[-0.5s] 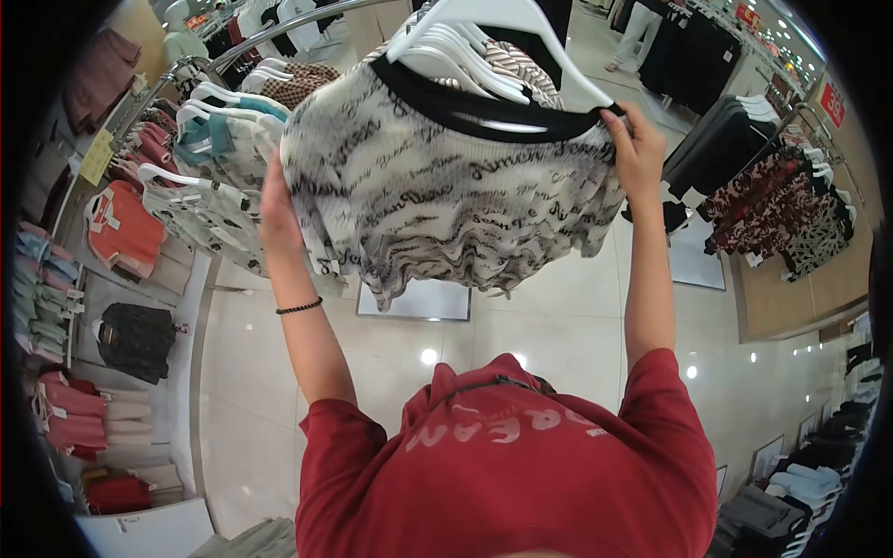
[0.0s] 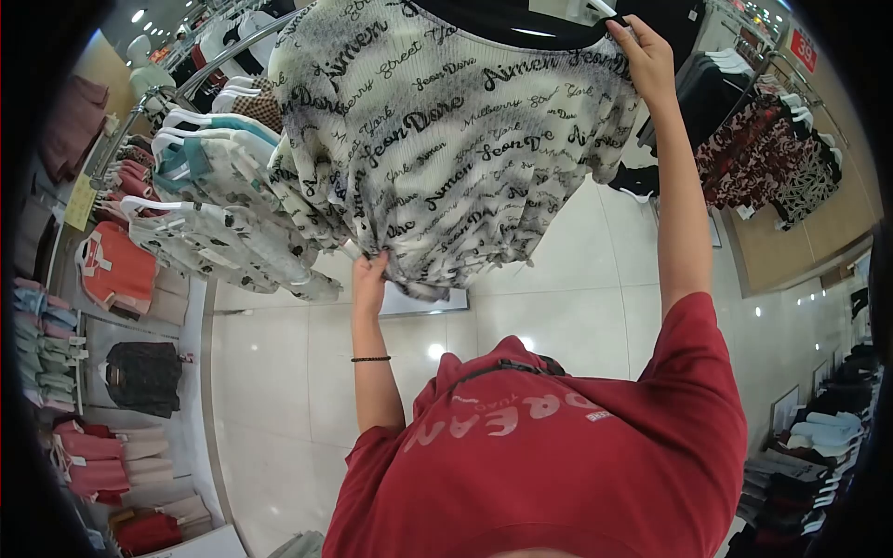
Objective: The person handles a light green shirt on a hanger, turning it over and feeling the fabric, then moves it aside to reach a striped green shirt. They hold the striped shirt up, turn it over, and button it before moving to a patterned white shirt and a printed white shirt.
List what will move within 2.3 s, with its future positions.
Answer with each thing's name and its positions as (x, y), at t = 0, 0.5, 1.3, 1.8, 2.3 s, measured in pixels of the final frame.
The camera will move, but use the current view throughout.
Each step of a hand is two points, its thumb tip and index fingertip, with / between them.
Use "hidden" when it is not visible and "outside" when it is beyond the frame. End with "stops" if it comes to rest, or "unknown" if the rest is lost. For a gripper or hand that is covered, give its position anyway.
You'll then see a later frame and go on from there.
white script-printed shirt with black collar on a white hanger: (453, 139) (455, 141) (458, 196) (454, 203) (446, 197)
left hand: (382, 251)/(385, 241) (351, 260)/(356, 250) (366, 297)/(381, 285) (359, 297)/(367, 286) (353, 287)/(363, 278)
right hand: (611, 24)/(613, 29) (616, 29)/(616, 31) (595, 84)/(598, 86) (583, 89)/(587, 94) (573, 91)/(576, 91)

